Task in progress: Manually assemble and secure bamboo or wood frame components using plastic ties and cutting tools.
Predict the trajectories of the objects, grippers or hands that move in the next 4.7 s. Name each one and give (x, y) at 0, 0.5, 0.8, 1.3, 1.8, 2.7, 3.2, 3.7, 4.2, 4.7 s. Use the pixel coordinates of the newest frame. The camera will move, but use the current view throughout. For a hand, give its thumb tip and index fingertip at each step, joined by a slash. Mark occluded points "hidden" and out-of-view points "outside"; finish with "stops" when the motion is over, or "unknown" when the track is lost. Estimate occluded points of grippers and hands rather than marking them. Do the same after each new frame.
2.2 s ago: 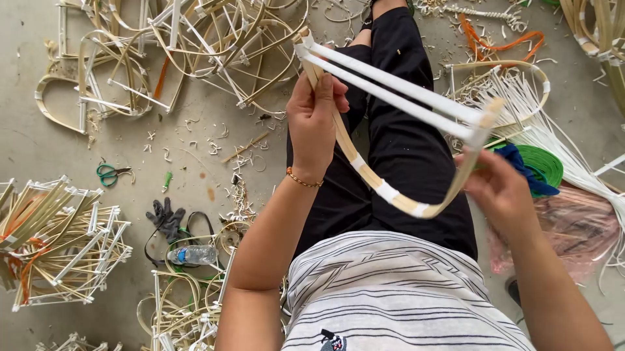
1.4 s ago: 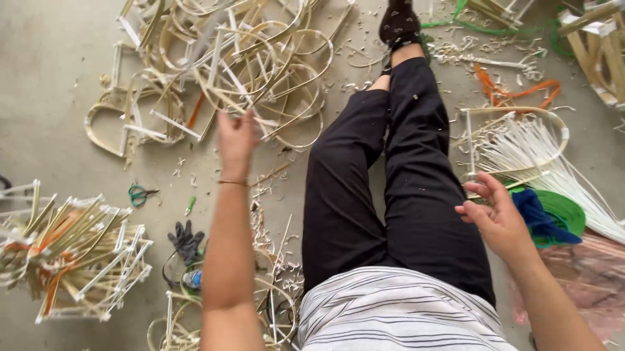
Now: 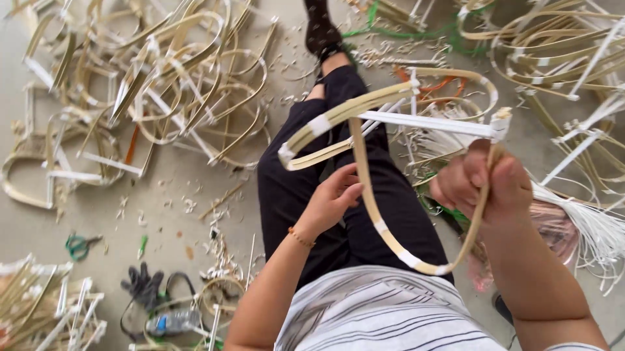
U-shaped bamboo frame with white crossbars: (430, 185) (426, 206) (439, 198) (406, 182) (311, 206) (401, 222) (407, 217) (359, 202) (354, 206) (261, 225)
U-shaped bamboo frame with white crossbars: (347, 125) (355, 137) (365, 122) (356, 109) (340, 120) (359, 144) stops
left hand: (361, 187)/(361, 167) (382, 208)/(392, 211) (386, 193)/(397, 194) (380, 182)/(389, 184) (360, 187)/(368, 196) (307, 224)/(289, 207) (332, 244)/(313, 222) (299, 205)/(292, 194) (289, 169)/(293, 156) (257, 158)/(256, 136)
right hand: (512, 165)/(484, 193) (460, 200)/(440, 182) (481, 215)/(463, 184) (481, 134)/(443, 119) (370, 132)/(364, 128) (374, 200)/(370, 191) (369, 207)/(365, 202) (416, 187)/(409, 185) (399, 223)/(396, 208) (445, 207)/(449, 200)

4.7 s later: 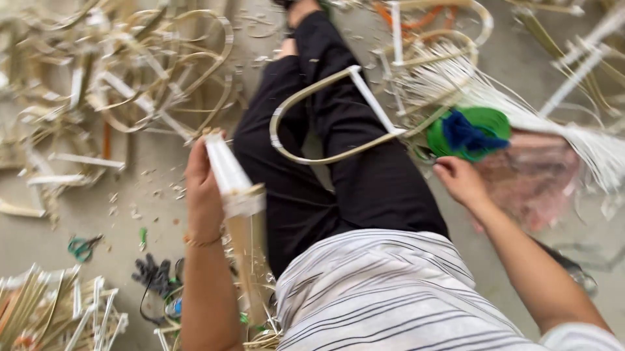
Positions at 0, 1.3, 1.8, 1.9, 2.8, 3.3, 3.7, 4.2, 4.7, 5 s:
U-shaped bamboo frame with white crossbars: (239, 224) (311, 251) (314, 290) (320, 297) (318, 280) hidden hidden hidden hidden hidden
U-shaped bamboo frame with white crossbars: (337, 117) (337, 117) (337, 117) (337, 117) (337, 117) (337, 117) (319, 98) (364, 108) (317, 126) (325, 135)
red-handled pruning shears: hidden (411, 162) (396, 200) (382, 207) (365, 181) (359, 218) (379, 218) (370, 232) stops
left hand: (221, 155)/(216, 132) (319, 164)/(331, 155) (327, 191)/(344, 179) (322, 197)/(337, 187) (323, 199)/(336, 193) (253, 147)/(242, 136) (277, 134)/(283, 142) (252, 179)/(271, 199) (263, 165)/(274, 149) (275, 169)/(283, 150)
right hand: (434, 168)/(438, 160) (413, 174)/(422, 160) (413, 236)/(393, 183) (403, 246)/(373, 190) (383, 205)/(381, 193) (388, 227)/(373, 190) (398, 226)/(388, 186) (374, 141)/(359, 120) (344, 206)/(344, 173) (349, 221)/(350, 192)

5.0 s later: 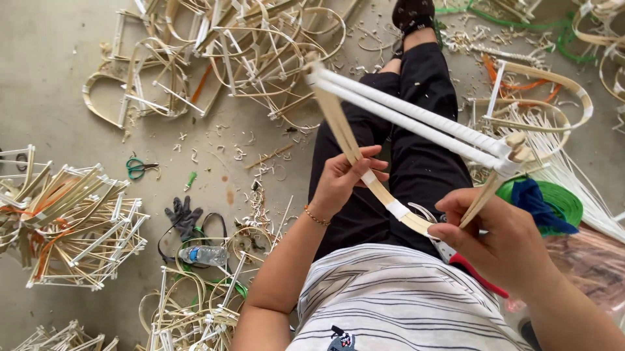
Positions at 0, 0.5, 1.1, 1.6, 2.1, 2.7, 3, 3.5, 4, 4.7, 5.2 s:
U-shaped bamboo frame with white crossbars: (415, 151) (399, 179) (352, 199) (350, 269) (361, 277) (360, 204) (370, 230) (358, 263) (349, 267) (363, 272) (357, 263)
red-handled pruning shears: (454, 253) (454, 253) (443, 235) (465, 228) (451, 230) (461, 185) (456, 157) (461, 220) (442, 237) (452, 231) (441, 208)
left hand: (364, 160)/(377, 148) (334, 128)/(344, 115) (324, 119)/(336, 112) (398, 190)/(412, 188) (404, 198)/(415, 196) (348, 138)/(353, 126) (351, 174)/(370, 160) (398, 184)/(404, 199) (401, 191)/(400, 210) (408, 196)/(418, 195) (398, 193)/(410, 193)
right hand: (435, 231)/(447, 204) (420, 241)/(431, 226) (454, 263)/(474, 212) (458, 273)/(455, 239) (452, 273)/(447, 220) (427, 221)/(428, 204) (423, 190)/(422, 170) (456, 251)/(454, 220) (444, 262)/(444, 245) (455, 274)/(443, 211) (438, 239)/(443, 220)

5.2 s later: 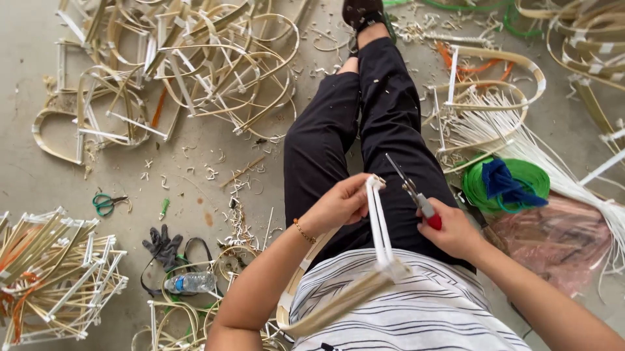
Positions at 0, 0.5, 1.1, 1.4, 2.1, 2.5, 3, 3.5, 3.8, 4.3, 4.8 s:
U-shaped bamboo frame with white crossbars: (342, 263) (368, 163) hidden hidden hidden hidden hidden hidden hidden hidden hidden
U-shaped bamboo frame with white crossbars: (496, 78) (496, 78) (496, 78) (496, 78) (393, 105) (330, 205) (319, 230) (321, 230) (323, 229) (331, 228) (327, 233)
red-handled pruning shears: (418, 197) (387, 221) stops
left hand: (371, 190)/(384, 188) (292, 121)/(283, 94) (268, 111)/(241, 93) (309, 137)/(288, 118) (412, 139)/(423, 92) (313, 182)/(331, 159) (345, 206)/(348, 201) (360, 208)/(355, 207) (362, 208)/(358, 206) (346, 201)/(354, 183) (377, 218)/(383, 204)
right hand: (418, 228)/(420, 209) (392, 231)/(386, 197) (445, 139)/(450, 127) (448, 130)/(448, 125) (456, 143)/(444, 108) (365, 179)/(352, 157) (367, 206)/(360, 174) (402, 163)/(397, 168) (383, 190)/(367, 179) (382, 221)/(382, 230) (400, 210)/(391, 218)

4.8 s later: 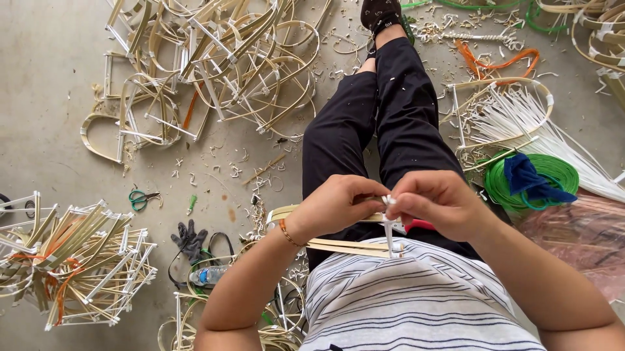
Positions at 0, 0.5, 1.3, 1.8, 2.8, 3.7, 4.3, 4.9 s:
left hand: (382, 211)/(388, 198) (369, 195)/(373, 180) (383, 197)/(377, 176) (379, 190)/(385, 177) (393, 200)/(391, 190) (391, 195)/(387, 185) (400, 199)/(390, 188) (387, 195)/(389, 190)
right hand: (405, 201)/(397, 210) (422, 169)/(423, 166) (399, 202)/(396, 190) (419, 203)/(422, 193) (416, 196)/(418, 187) (414, 197)/(417, 189) (405, 188)/(408, 177) (393, 198)/(398, 181)

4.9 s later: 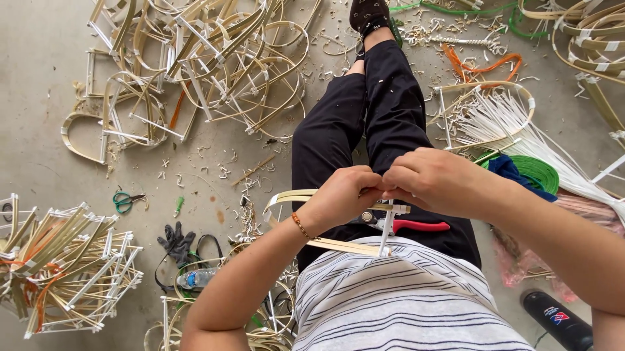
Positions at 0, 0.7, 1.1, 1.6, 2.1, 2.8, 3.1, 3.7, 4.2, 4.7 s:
U-shaped bamboo frame with white crossbars: (334, 222) (336, 220) (336, 216) (340, 214) (338, 210) (336, 214) (336, 216) (337, 219) (338, 213) (351, 211)
left hand: (384, 196)/(385, 191) (374, 193)/(380, 185) (370, 181)/(373, 174) (365, 180)/(370, 174) (363, 175)/(368, 168) (368, 175)/(373, 168) (369, 180)/(375, 175) (369, 188)/(375, 184) (349, 179)/(358, 170) (357, 178)/(365, 169)
right hand: (389, 199)/(394, 182) (367, 174)/(368, 182) (390, 190)/(397, 163) (378, 196)/(387, 181) (370, 199)/(397, 178) (395, 190)/(388, 185) (402, 180)/(398, 177) (388, 179)/(381, 174) (469, 174)/(469, 165) (443, 190)/(444, 182)

